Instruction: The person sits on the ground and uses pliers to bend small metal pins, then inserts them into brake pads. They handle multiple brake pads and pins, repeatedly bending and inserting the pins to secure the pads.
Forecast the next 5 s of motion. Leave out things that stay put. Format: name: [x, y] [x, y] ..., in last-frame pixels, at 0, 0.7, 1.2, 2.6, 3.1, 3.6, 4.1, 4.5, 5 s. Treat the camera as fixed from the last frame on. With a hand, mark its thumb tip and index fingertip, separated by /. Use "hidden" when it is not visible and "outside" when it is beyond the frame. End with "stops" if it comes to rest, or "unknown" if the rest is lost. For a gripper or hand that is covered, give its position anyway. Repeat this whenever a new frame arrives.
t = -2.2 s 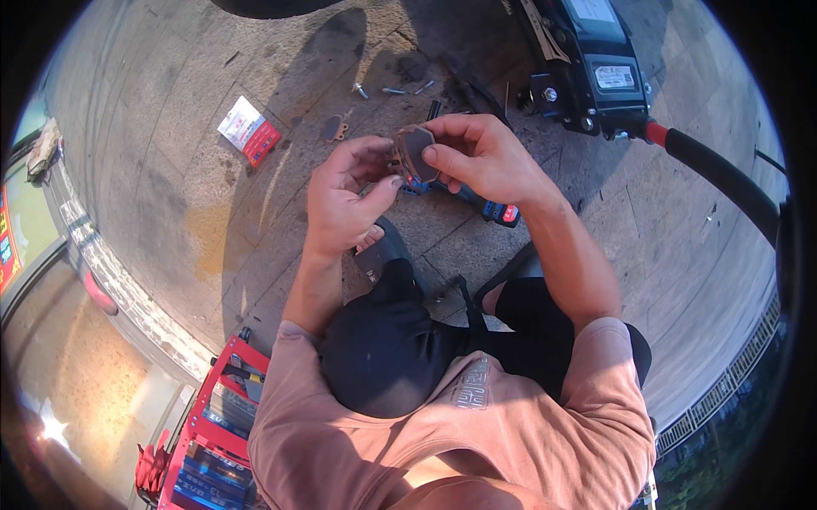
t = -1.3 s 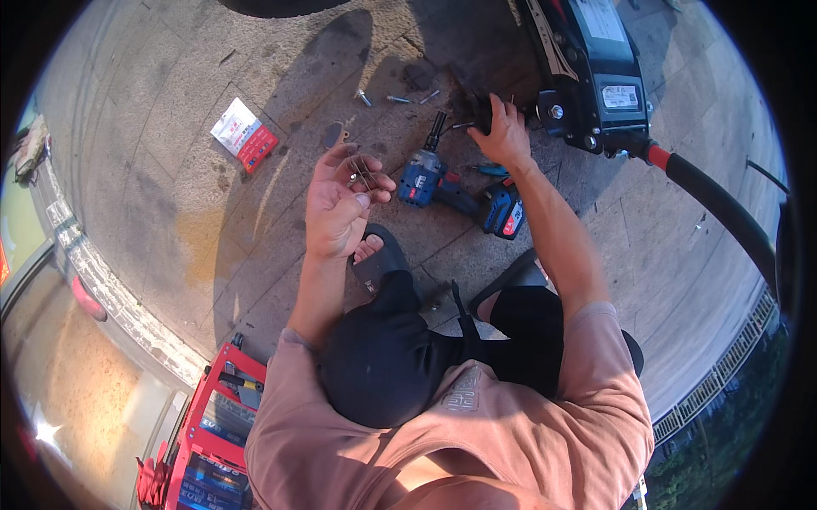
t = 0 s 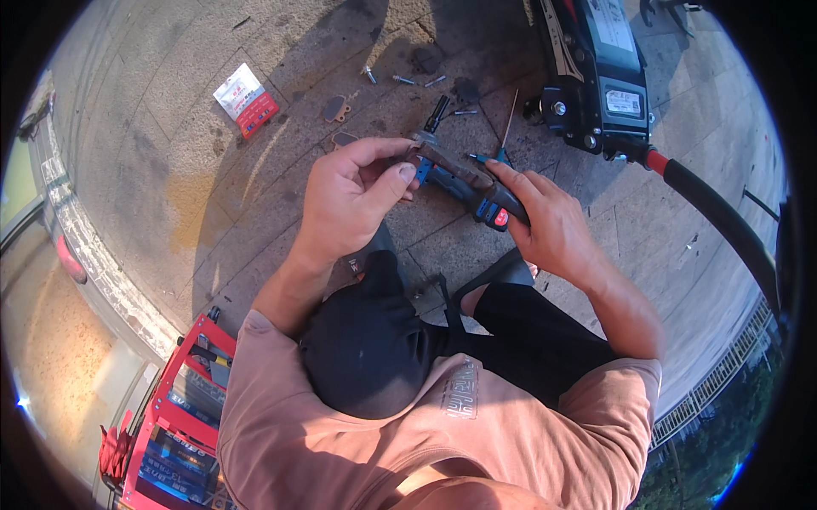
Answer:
rusty pliers with black handles: [472, 180] [497, 198] [518, 192] [489, 192] [507, 194] [511, 173] [511, 170] [490, 184] [493, 180]
bent wire spring pin: [406, 158] [419, 182] [428, 184] [423, 167] [427, 183] [426, 165] [405, 152] [418, 156] [419, 162]
left hand: [405, 169]/[409, 146] [417, 196]/[422, 176] [421, 201]/[429, 184] [415, 194]/[425, 156] [420, 198]/[430, 177] [420, 175]/[424, 151] [383, 156]/[400, 132] [399, 167]/[412, 142] [410, 178]/[423, 150]
right hand: [520, 217]/[498, 163] [540, 224]/[527, 184] [574, 214]/[556, 172] [533, 222]/[519, 173] [558, 222]/[545, 177] [565, 189]/[545, 150] [538, 210]/[521, 159] [531, 220]/[511, 164] [538, 217]/[526, 164]

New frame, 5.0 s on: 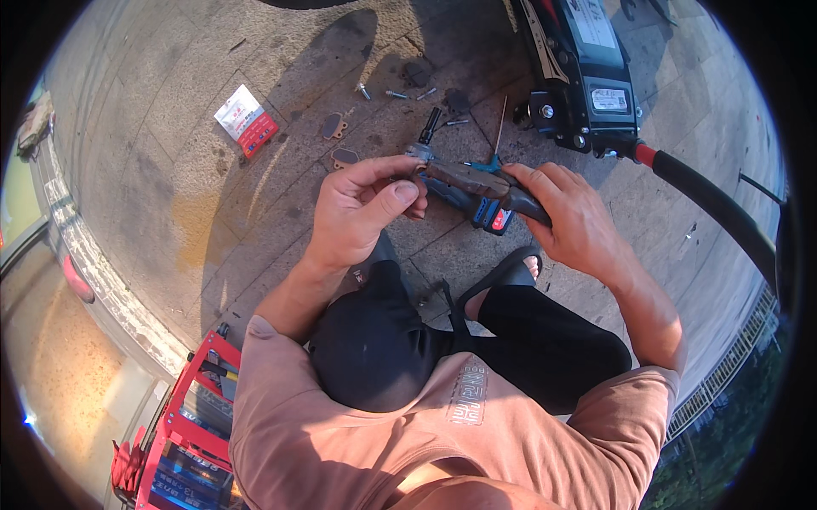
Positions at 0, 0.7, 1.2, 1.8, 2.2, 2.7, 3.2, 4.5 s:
rusty pliers with black handles: [485, 186] [513, 175] [520, 173] [506, 172] [484, 120] [451, 159] [453, 161] [429, 145]
bent wire spring pin: [414, 173] [419, 185] [418, 190] [395, 168] [397, 164] [387, 152] [392, 157] hidden
left hand: [405, 189]/[416, 163] [412, 194]/[419, 181] [416, 206]/[421, 189] [376, 175]/[392, 151] [375, 159]/[389, 141] [370, 156]/[377, 143] [380, 166]/[386, 145] [356, 127]/[361, 115]
right hand: [530, 218]/[514, 168] [566, 187]/[540, 147] [581, 175]/[546, 138] [537, 205]/[514, 160] [493, 152]/[489, 126] [482, 186]/[461, 140] [487, 184]/[462, 138] [454, 177]/[463, 151]

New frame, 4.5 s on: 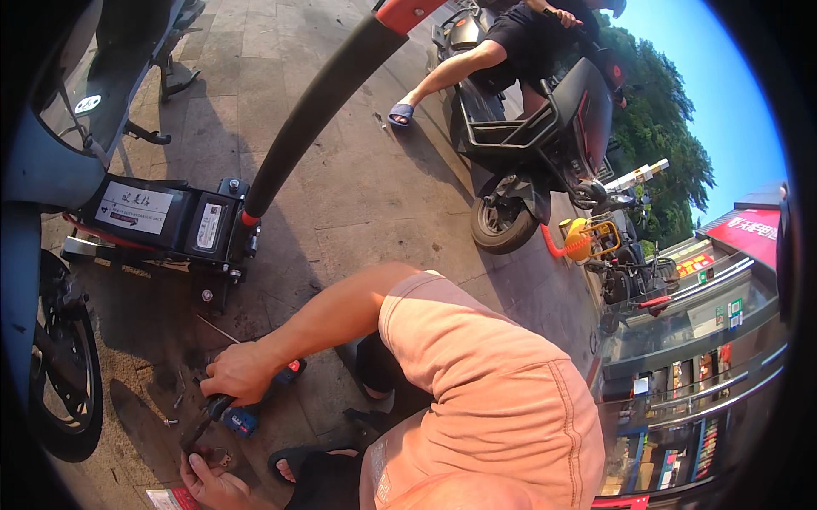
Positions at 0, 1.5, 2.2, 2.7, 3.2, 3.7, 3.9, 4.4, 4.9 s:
rusty pliers with black handles: [207, 418] [205, 367] [224, 362] [229, 361] [235, 354] [233, 350] [227, 349] [232, 356] [233, 351]
bent wire spring pin: hidden [192, 426] [202, 428] [206, 426] [206, 423] [205, 418] [203, 421] [207, 420] [208, 417]
left hand: [188, 456]/[181, 446] [196, 437]/[186, 427] [208, 434]/[198, 419] [210, 431]/[205, 417] [211, 426]/[204, 414] [210, 422]/[204, 410] [208, 425]/[202, 412] [210, 423]/[205, 412] [214, 419]/[208, 410]
right hand: [235, 408]/[217, 394] [222, 352]/[190, 360] [237, 335]/[199, 351] [238, 334]/[203, 349] [248, 336]/[223, 332] [245, 327]/[213, 333] [242, 329]/[207, 340] [241, 333]/[208, 340] [246, 330]/[226, 326]

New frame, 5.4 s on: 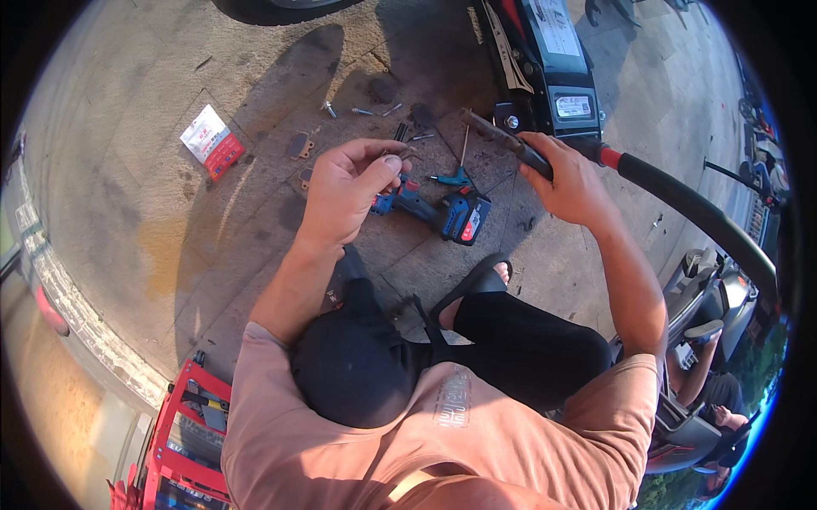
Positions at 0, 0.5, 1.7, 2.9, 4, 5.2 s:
rusty pliers with black handles: [508, 140] [421, 98] [417, 86] stops
bent wire spring pin: [401, 153] [323, 159] [361, 135] [397, 171] [394, 153] [393, 141]
copper-backed brake pad: [299, 147] [299, 147] [402, 115] [422, 155] [432, 144] [418, 132]
left hand: [394, 159]/[402, 145] [305, 157]/[313, 142] [348, 129]/[351, 120] [386, 167]/[393, 157] [371, 141]/[372, 132] [381, 132]/[376, 130]
right hand: [524, 168]/[521, 135] [424, 118]/[440, 97] [410, 103]/[421, 102] [418, 159]/[408, 150] [431, 139]/[428, 116] [428, 133]/[434, 126]

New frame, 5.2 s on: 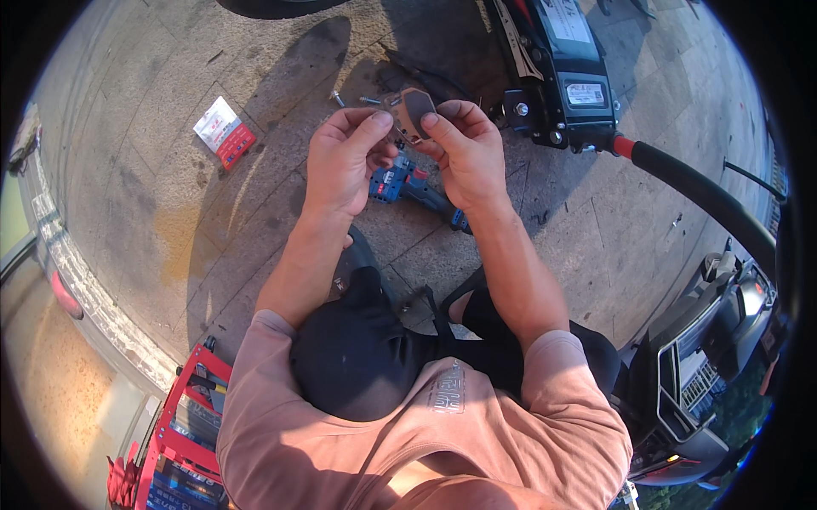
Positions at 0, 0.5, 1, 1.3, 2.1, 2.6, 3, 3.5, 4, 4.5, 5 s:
rusty pliers with black handles: [428, 74] [428, 74] [428, 74] [428, 74] [428, 74] [428, 74] [428, 74] [428, 74] [428, 74] [421, 75] [541, 143]
bent wire spring pin: [392, 125] [393, 127] [392, 133] [393, 130] [392, 133] [391, 133] [394, 140] [399, 150] [336, 164] [378, 127] [477, 113]
copper-backed brake pad: [412, 113] [410, 117] [408, 125] [409, 127] [415, 122] [409, 122] [411, 129] [413, 128] [346, 132] [349, 131] [353, 131]
left hand: [380, 116]/[376, 114] [381, 118]/[378, 116] [379, 121]/[373, 118] [381, 119]/[375, 117] [378, 119]/[372, 118] [379, 120]/[373, 118] [381, 126]/[375, 123] [379, 135]/[376, 130] [321, 156]/[330, 148] [365, 117]/[375, 107] [465, 99]/[484, 99]
right hand: [426, 117]/[435, 110] [421, 122]/[432, 118] [427, 127]/[436, 120] [425, 127]/[428, 107] [426, 119]/[429, 103] [421, 123]/[425, 106] [423, 128]/[427, 115] [431, 127]/[433, 114] [348, 132]/[355, 126] [428, 94]/[441, 72] [544, 170]/[529, 161]

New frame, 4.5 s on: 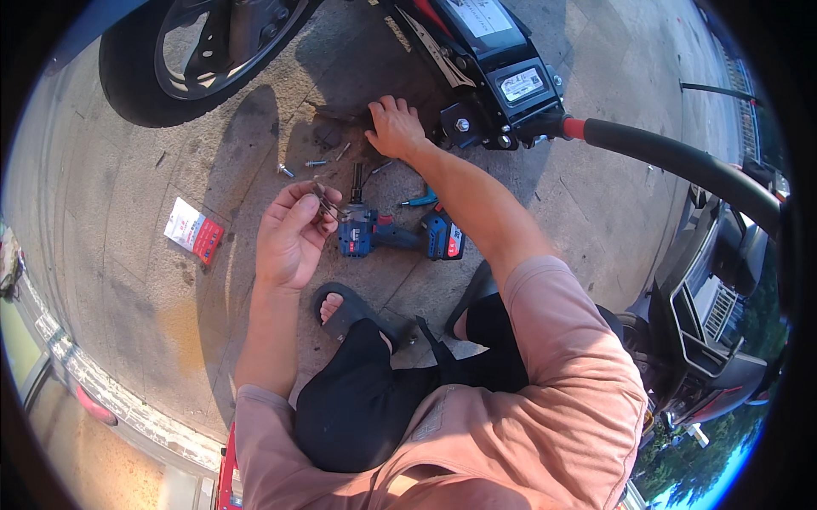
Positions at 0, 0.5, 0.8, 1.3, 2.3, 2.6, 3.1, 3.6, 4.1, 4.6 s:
rusty pliers with black handles: [357, 117] [502, 170] [505, 197] [494, 200] [481, 240] [480, 245] [475, 251] [477, 256] [474, 245] [482, 249]
bent wire spring pin: [324, 204] [409, 170] [428, 184] [429, 183] [425, 235] [423, 245] [415, 247] [418, 257] [412, 250] [419, 250]
left hand: [309, 200]/[315, 185] [392, 162]/[412, 151] [407, 180]/[426, 164] [413, 181]/[425, 153] [411, 247]/[422, 219] [409, 258]/[419, 241] [405, 259]/[413, 249] [408, 267]/[413, 256] [403, 256]/[412, 235] [409, 265]/[412, 240]
right hand: [369, 134]/[375, 107] [496, 190]/[480, 184] [513, 215]/[496, 174] [504, 210]/[494, 160] [499, 254]/[489, 218] [501, 260]/[488, 226] [501, 262]/[482, 232] [505, 266]/[488, 235] [508, 259]/[480, 220] [509, 255]/[486, 214]

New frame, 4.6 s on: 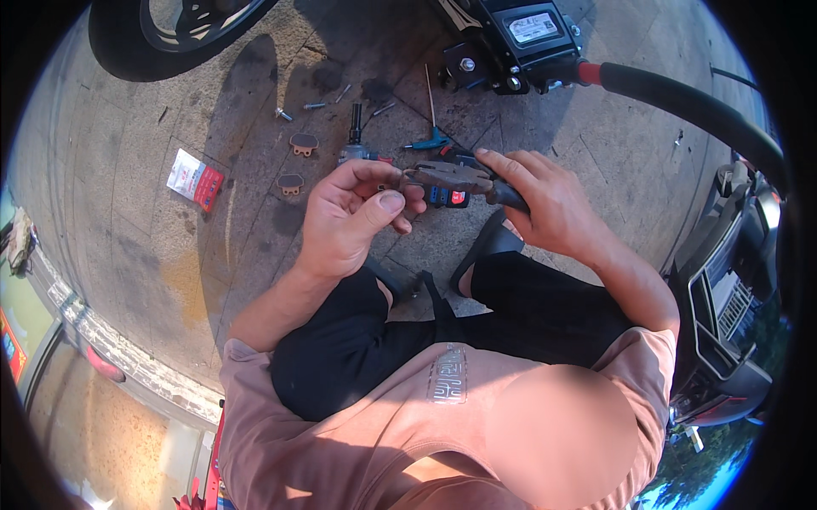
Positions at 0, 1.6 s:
rusty pliers with black handles: [471, 181] [470, 198]
bent wire spring pin: [403, 182] [407, 200]
left hand: [392, 198]/[397, 172] [391, 203]/[403, 198]
right hand: [514, 201]/[485, 150] [507, 208]/[487, 178]

